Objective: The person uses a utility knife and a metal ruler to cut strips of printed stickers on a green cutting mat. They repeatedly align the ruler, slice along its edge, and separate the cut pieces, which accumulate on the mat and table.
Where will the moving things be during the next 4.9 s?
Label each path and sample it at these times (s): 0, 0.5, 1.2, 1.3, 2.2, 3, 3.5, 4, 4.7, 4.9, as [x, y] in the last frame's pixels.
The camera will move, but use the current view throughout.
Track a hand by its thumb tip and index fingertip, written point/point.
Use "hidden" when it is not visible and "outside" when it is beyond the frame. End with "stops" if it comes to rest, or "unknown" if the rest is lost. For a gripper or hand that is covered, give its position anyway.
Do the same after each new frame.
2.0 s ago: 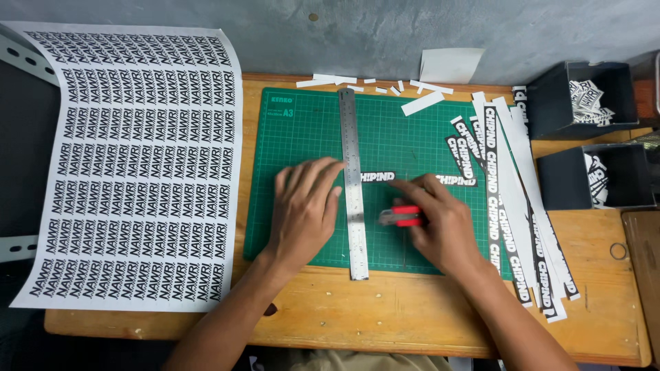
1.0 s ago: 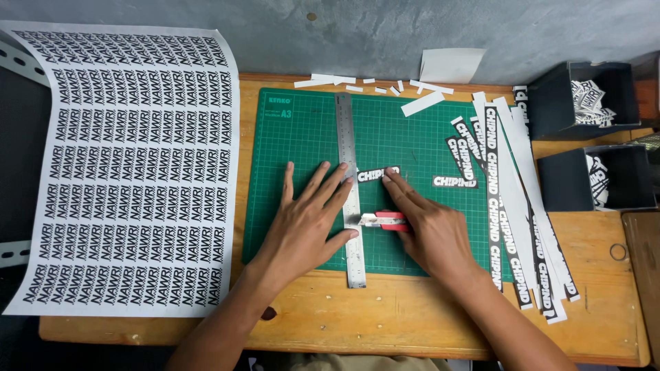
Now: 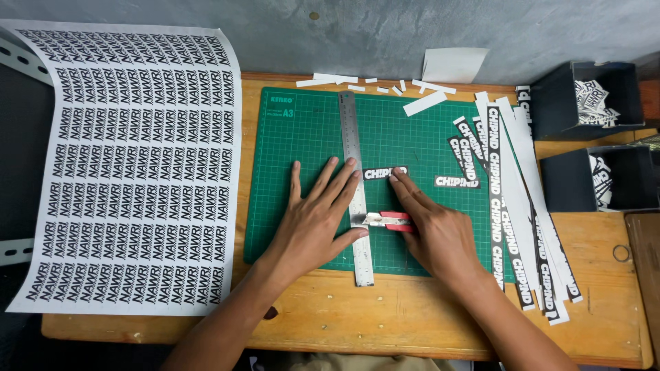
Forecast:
red utility knife: [393, 221] [394, 222] [393, 221] [393, 221] [394, 221] [428, 200] [401, 215] [400, 216] [438, 169] [409, 187]
left hand: [368, 233]/[359, 175] [350, 197]/[345, 195] [362, 212]/[363, 182] [363, 213]/[361, 181] [367, 215]/[358, 175] [372, 221]/[359, 178] [370, 223]/[359, 180] [370, 221]/[367, 183] [366, 218]/[359, 184] [366, 220]/[358, 186]
right hand: [410, 231]/[392, 179] [412, 233]/[391, 179] [410, 233]/[392, 179] [410, 233]/[392, 179] [410, 234]/[392, 179] [421, 205]/[412, 164] [413, 223]/[392, 175] [417, 226]/[393, 177] [424, 196]/[441, 161] [399, 212]/[409, 165]

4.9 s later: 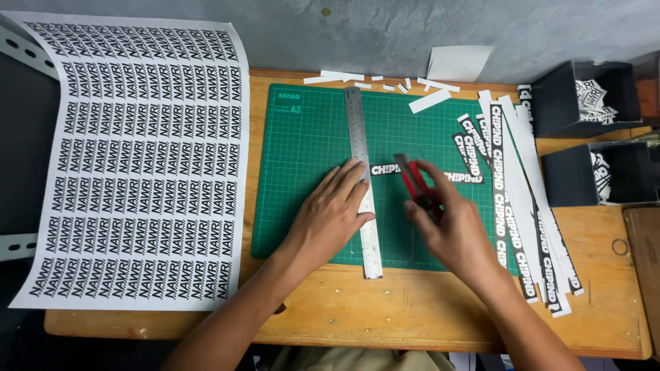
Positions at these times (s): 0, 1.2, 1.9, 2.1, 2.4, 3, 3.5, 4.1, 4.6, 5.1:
metal ruler: [364, 182] [363, 182] [361, 188] [360, 190] [361, 191] [360, 192] [356, 192] stops
red utility knife: [417, 183] [382, 200] [399, 193] [406, 181] [424, 160] [405, 165] [406, 176] [407, 186] [410, 184] [413, 184]
short CHIPIND sticker: [391, 168] [391, 168] [389, 167] [388, 166] [388, 166] [387, 170] [394, 177] [386, 197] [389, 211] [390, 206]
left hand: [373, 216]/[366, 182] [360, 215]/[364, 192] [369, 221]/[364, 189] [370, 220]/[368, 181] [374, 221]/[370, 180] [375, 220]/[370, 180] [372, 210]/[360, 182] [375, 197]/[372, 165] [368, 198]/[370, 203] [360, 187]/[380, 178]
right hand: [407, 207]/[417, 162] [388, 230]/[378, 183] [398, 215]/[395, 170] [402, 204]/[409, 166] [416, 180]/[429, 152] [404, 183]/[409, 158] [409, 193]/[411, 171] [403, 214]/[405, 188] [405, 219]/[404, 190] [406, 222]/[404, 191]

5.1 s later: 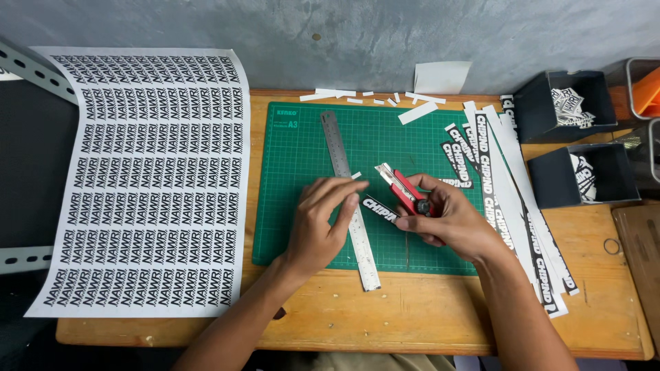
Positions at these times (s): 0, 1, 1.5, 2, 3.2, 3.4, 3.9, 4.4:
red utility knife: [403, 190] [516, 178] outside [558, 185] [471, 176] [463, 183] [475, 183] [463, 204]
short CHIPIND sticker: [383, 211] [455, 200] [606, 177] hidden hidden hidden hidden hidden
short CHIPIND sticker: [453, 182] [453, 182] [453, 182] [453, 184] [434, 187] [434, 187] hidden hidden
short CHIPIND sticker: [459, 162] [459, 162] [459, 162] [459, 162] [430, 200] [430, 200] [424, 196] hidden
short CHIPIND sticker: [461, 142] hidden hidden hidden [457, 158] [452, 163] [434, 199] [434, 199]
left hand: [351, 192]/[370, 184] [432, 206]/[426, 215] [588, 175]/[570, 174] [461, 198]/[492, 170] [431, 242]/[427, 201] [434, 247]/[429, 206] stops
right hand: [397, 226]/[395, 197] [487, 203]/[511, 171] [645, 192]/outside [538, 200]/[560, 185] [464, 199]/[474, 179] [465, 207]/[469, 188] [463, 201]/[474, 183] [457, 204]/[452, 198]

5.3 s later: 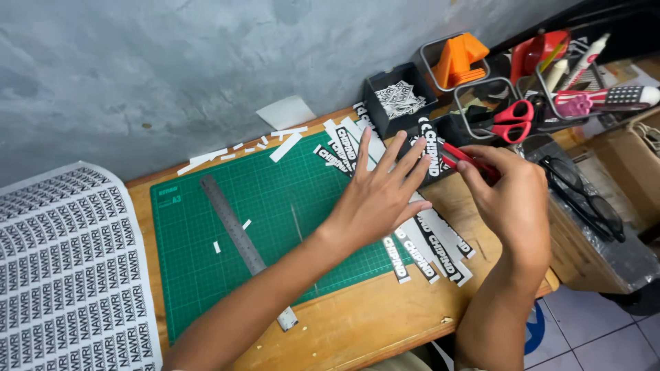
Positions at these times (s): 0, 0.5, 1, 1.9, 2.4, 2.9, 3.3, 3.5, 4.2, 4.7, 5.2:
red utility knife: [464, 162] [478, 162] [474, 162] [444, 163] [383, 187] [350, 200] [339, 198] [328, 215] [321, 234] [300, 231] [251, 233]
short CHIPIND sticker: [430, 149] [443, 144] [439, 146] hidden hidden hidden hidden hidden hidden hidden hidden
long CHIPIND sticker strip: [372, 206] [372, 206] [372, 206] [372, 206] [360, 207] [355, 210] [312, 231] [307, 229] [304, 229] [307, 232] [299, 233]
left hand: [433, 204]/[430, 157] [427, 183]/[441, 141] [441, 178]/[449, 135] [394, 201]/[383, 196] [366, 255]/[365, 216] [365, 269]/[361, 231] [359, 273]/[336, 234] [329, 265]/[315, 231] [280, 265]/[248, 225] [266, 262]/[234, 224] [228, 258]/[212, 234]
right hand: [463, 164]/[461, 156] [472, 165]/[477, 151] [471, 166]/[474, 154] [434, 168]/[438, 160] [374, 197]/[381, 179] [351, 212]/[348, 175] [334, 209]/[333, 184] [326, 229]/[320, 202] [324, 252]/[313, 230] [306, 243]/[300, 226] [261, 240]/[241, 227]

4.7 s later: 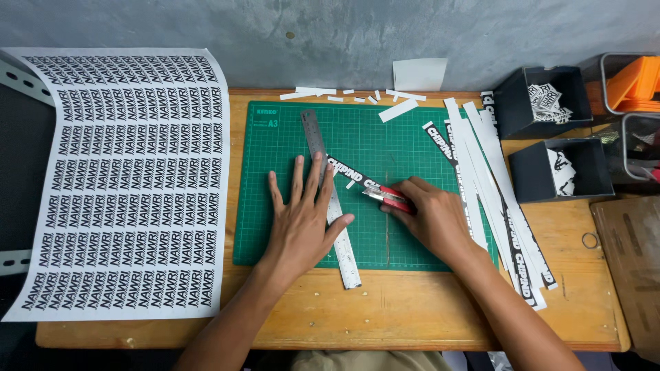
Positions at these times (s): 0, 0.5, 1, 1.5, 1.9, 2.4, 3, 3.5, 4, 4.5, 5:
red utility knife: [391, 198] [344, 181] [380, 181] [390, 191] [389, 193] [389, 188] [393, 189] [390, 189] [395, 197] [388, 195] [383, 193]
left hand: [353, 215]/[332, 167] [312, 197]/[304, 168] [305, 195]/[304, 186] [299, 191]/[298, 176] [294, 189]/[292, 176] [288, 188]/[290, 187] [293, 191]/[288, 182] [293, 192]/[290, 192] [345, 193]/[347, 189] [353, 192]/[355, 190] [354, 191]/[355, 189]
right hand: [392, 211]/[392, 193] [350, 192]/[336, 172] [383, 195]/[374, 177] [390, 204]/[390, 182] [389, 207]/[388, 184] [388, 201]/[389, 180] [394, 201]/[394, 178] [391, 203]/[391, 181] [400, 211]/[400, 192] [390, 209]/[387, 189] [388, 207]/[385, 187]

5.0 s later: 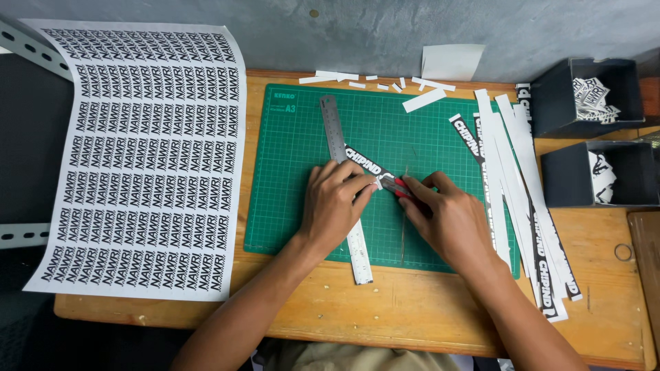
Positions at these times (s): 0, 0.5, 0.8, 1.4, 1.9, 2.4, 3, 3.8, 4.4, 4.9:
red utility knife: [403, 189] [406, 190] [403, 190] [406, 188] [417, 161] [439, 117] [409, 176] [428, 170] [396, 200] [393, 211]
long CHIPIND sticker strip: [411, 195] [411, 195] [411, 195] [411, 195] [411, 195] [411, 195] [411, 195] [440, 168] [418, 188] [400, 191]
small white paper scrap: [377, 181] [379, 180] [379, 181] [381, 179] [391, 149] [412, 106] [397, 85] stops
left hand: [373, 185]/[374, 183] [371, 185]/[374, 181] [372, 185]/[375, 182] [378, 179]/[382, 175] [385, 157]/[388, 145] [378, 137]/[387, 131] [348, 182]/[363, 171] [360, 186]/[366, 160] [343, 198]/[358, 154] [341, 197]/[344, 161]
right hand: [407, 204]/[405, 182] [410, 204]/[409, 180] [404, 204]/[402, 181] [404, 201]/[405, 179] [414, 172]/[416, 150] [440, 134]/[444, 112] [413, 191]/[407, 172] [423, 185]/[426, 167] [393, 207]/[397, 198] [389, 223]/[392, 211]

